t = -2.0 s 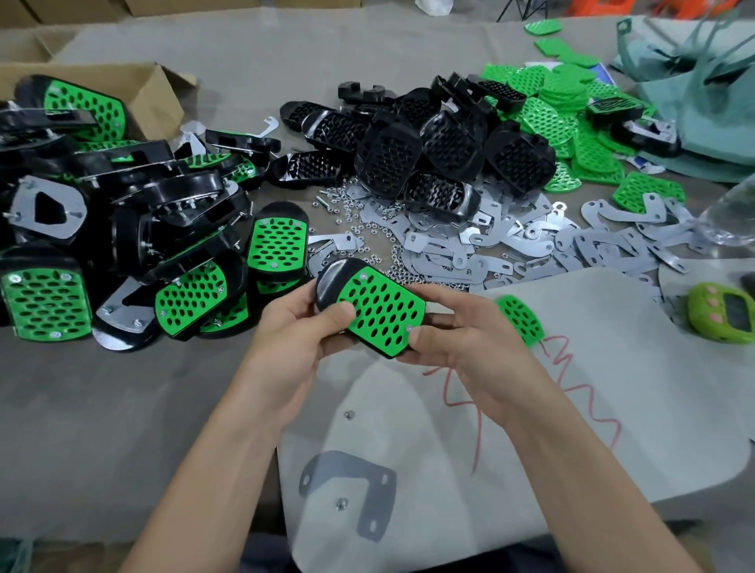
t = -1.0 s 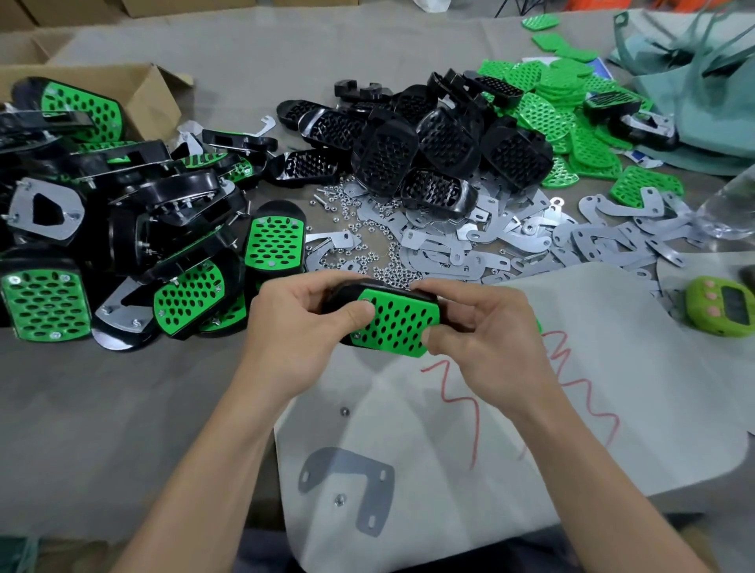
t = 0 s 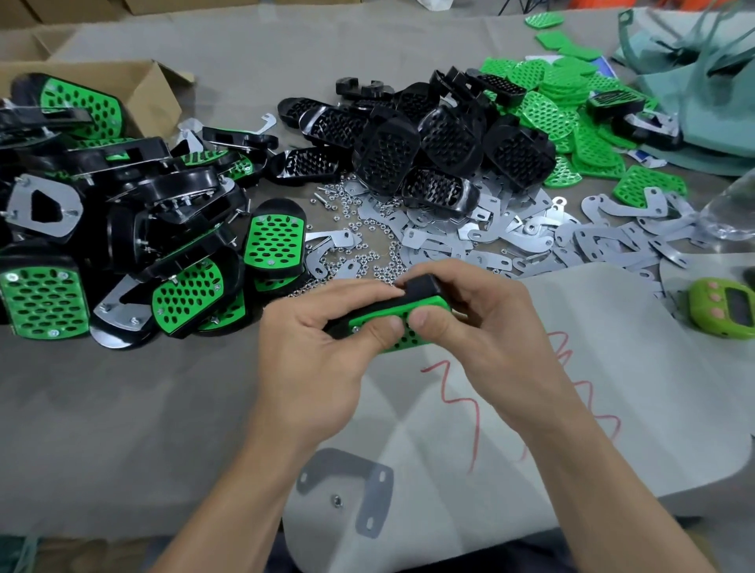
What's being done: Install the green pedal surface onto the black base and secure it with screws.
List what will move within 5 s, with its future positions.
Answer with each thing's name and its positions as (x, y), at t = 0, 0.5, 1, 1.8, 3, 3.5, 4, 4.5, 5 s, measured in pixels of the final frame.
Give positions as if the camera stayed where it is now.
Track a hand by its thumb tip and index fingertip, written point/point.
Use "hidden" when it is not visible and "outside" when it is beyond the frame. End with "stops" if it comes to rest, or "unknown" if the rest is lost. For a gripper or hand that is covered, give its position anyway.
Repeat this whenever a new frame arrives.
black pedal base with green perforated surface: (389, 314) (393, 324) (395, 332) (383, 341) (375, 326) (384, 328) (393, 304) (392, 307) (396, 299)
left hand: (398, 320)/(405, 285) (398, 309)/(414, 288) (395, 320)/(395, 310) (387, 304)/(400, 276) (361, 286)/(366, 271) (369, 292)/(381, 280) (355, 335)/(376, 260) (365, 334)/(385, 304) (378, 324)/(396, 289)
right hand: (407, 313)/(402, 286) (405, 302)/(393, 292) (411, 312)/(391, 307) (410, 331)/(397, 288) (381, 370)/(386, 274) (398, 369)/(392, 277) (407, 347)/(398, 252) (403, 343)/(405, 250) (411, 330)/(414, 243)

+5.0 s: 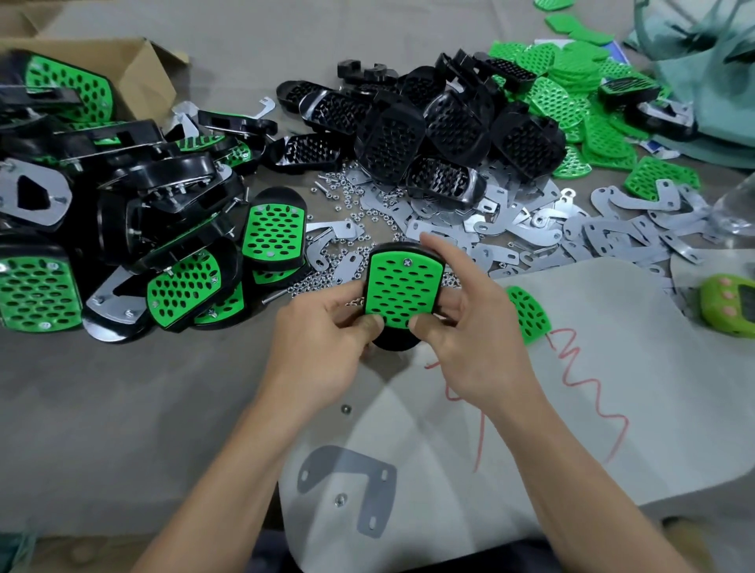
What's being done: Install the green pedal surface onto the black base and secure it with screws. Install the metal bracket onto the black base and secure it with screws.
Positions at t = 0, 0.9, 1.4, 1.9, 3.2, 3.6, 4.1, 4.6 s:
black pedal base with green perforated surface: (401, 294) (410, 328) (397, 326) (399, 324) (401, 325) (402, 325) (401, 327) (393, 318)
left hand: (381, 320)/(401, 284) (350, 310)/(383, 311) (405, 355)/(392, 323) (402, 361)/(376, 288) (403, 361)/(379, 284) (404, 359)/(380, 284) (418, 343)/(397, 279) (514, 276)/(512, 243)
right hand: (415, 326)/(420, 236) (426, 320)/(417, 303) (410, 337)/(423, 292) (425, 337)/(416, 289) (476, 255)/(456, 257) (475, 237)/(459, 250) (574, 237)/(586, 197) (527, 244)/(509, 211)

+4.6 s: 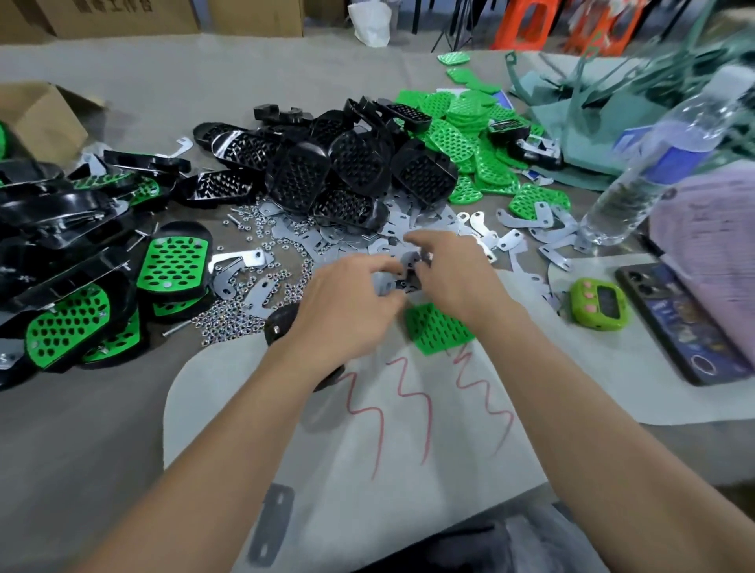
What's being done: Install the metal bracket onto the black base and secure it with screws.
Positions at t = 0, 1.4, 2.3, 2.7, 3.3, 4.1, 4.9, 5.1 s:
black pedal base with green perforated surface: (295, 339) (298, 349) (302, 355) (303, 355) (298, 358) (306, 364) stops
silver L-shaped metal bracket: (399, 274) (311, 340) (312, 340) (313, 340) (317, 345) (320, 363) stops
left hand: (404, 290)/(402, 261) (279, 351)/(276, 305) (294, 334)/(291, 312) (293, 336)/(297, 309) (305, 379)/(300, 308) (323, 416)/(307, 314) (316, 395)/(308, 314) (316, 394)/(307, 306)
right hand: (424, 262)/(407, 233) (308, 316)/(303, 303) (309, 318)/(321, 321) (320, 337)/(330, 342) (321, 335)/(323, 335) (321, 332)/(329, 318) (308, 370)/(330, 337) (311, 402)/(327, 335)

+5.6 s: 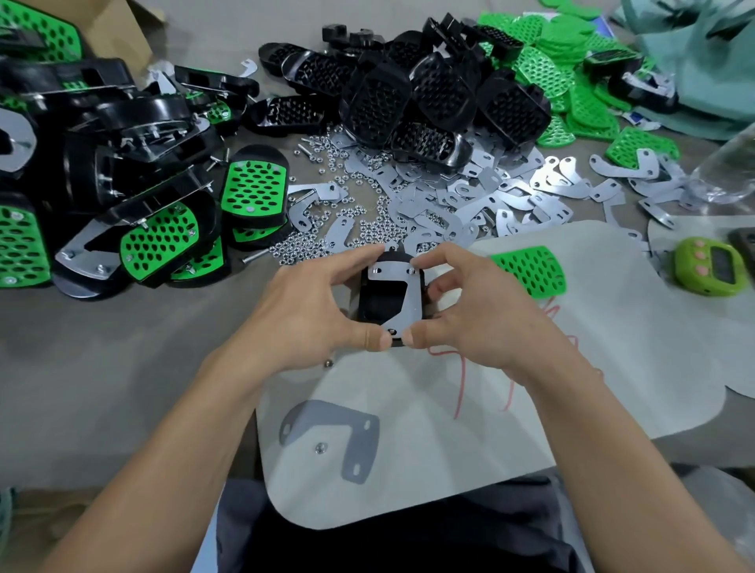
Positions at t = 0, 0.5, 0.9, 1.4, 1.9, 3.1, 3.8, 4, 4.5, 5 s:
left hand: (390, 349)/(383, 241) (390, 335)/(387, 240) (392, 338)/(372, 241) (389, 348)/(397, 319) (399, 344)/(395, 322) (397, 336)/(394, 330) (387, 327)/(384, 308) (385, 323)/(386, 293) (384, 320)/(384, 291) (382, 321)/(389, 242)
right hand: (406, 343)/(410, 273) (398, 340)/(410, 261) (401, 341)/(393, 262) (405, 342)/(399, 259) (402, 337)/(382, 277) (400, 333)/(389, 298) (393, 333)/(390, 300) (393, 332)/(392, 299) (386, 339)/(387, 263) (391, 337)/(386, 261)

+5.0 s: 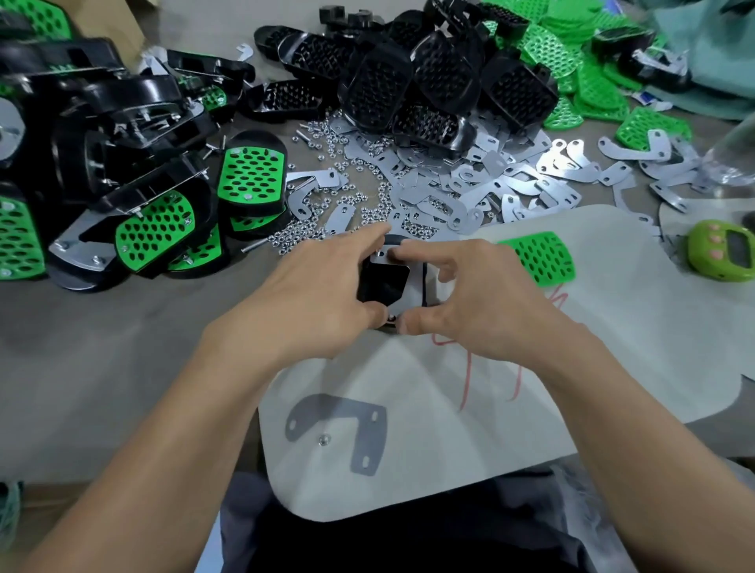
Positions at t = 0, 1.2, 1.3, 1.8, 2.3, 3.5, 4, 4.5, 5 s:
black pedal base with green perforated surface: (393, 284) (400, 284) (402, 283) (398, 287) (398, 285) (409, 289) (412, 289) (410, 289) (397, 272)
silver L-shaped metal bracket: hidden (442, 188) (437, 171) (401, 264) (397, 265) (395, 290) (398, 291) (399, 290) (387, 273)
left hand: (385, 311)/(391, 229) (397, 314)/(379, 216) (401, 315)/(377, 213) (415, 320)/(369, 208) (398, 321)/(368, 215) (404, 334)/(390, 233) (412, 325)/(397, 235) (417, 324)/(402, 230) (403, 297)/(390, 217)
right hand: (394, 327)/(388, 248) (456, 189)/(444, 192) (464, 178)/(454, 181) (398, 291)/(402, 297) (386, 275)/(394, 301) (418, 300)/(389, 275) (450, 296)/(434, 256) (443, 312)/(417, 275) (427, 313)/(421, 224)

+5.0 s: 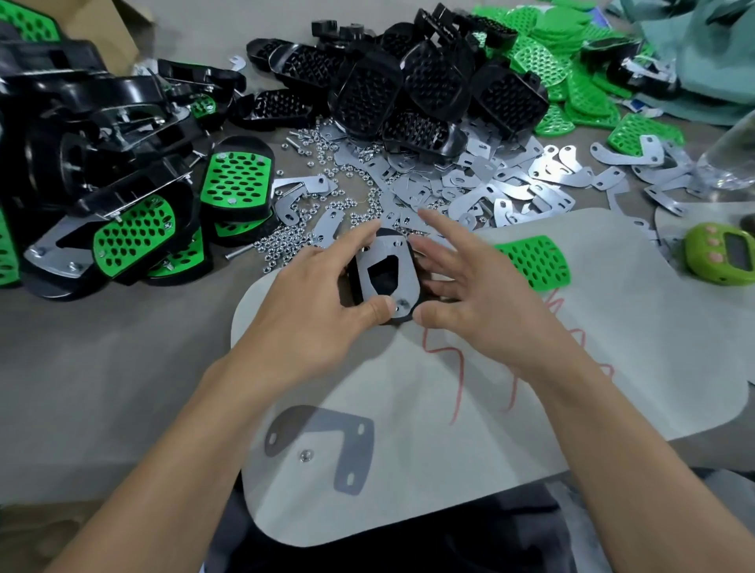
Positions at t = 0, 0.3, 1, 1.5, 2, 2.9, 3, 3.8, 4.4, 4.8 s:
small silver nut: hidden hidden hidden hidden hidden (352, 238) (352, 237) (357, 239) (367, 255) (365, 252)
left hand: (391, 302)/(378, 220) (393, 306)/(382, 216) (397, 314)/(376, 200) (402, 319)/(343, 193) (401, 311)/(359, 232) (407, 310)/(362, 248) (407, 310)/(360, 248) (408, 311)/(360, 226) (403, 315)/(354, 220) (409, 311)/(356, 214)
right hand: (418, 320)/(410, 227) (421, 317)/(408, 246) (380, 276)/(391, 238) (384, 275)/(394, 239) (373, 198)/(356, 202) (359, 242)/(357, 248) (358, 241)/(358, 247) (393, 231)/(358, 241) (415, 248)/(374, 253) (401, 198)/(375, 201)

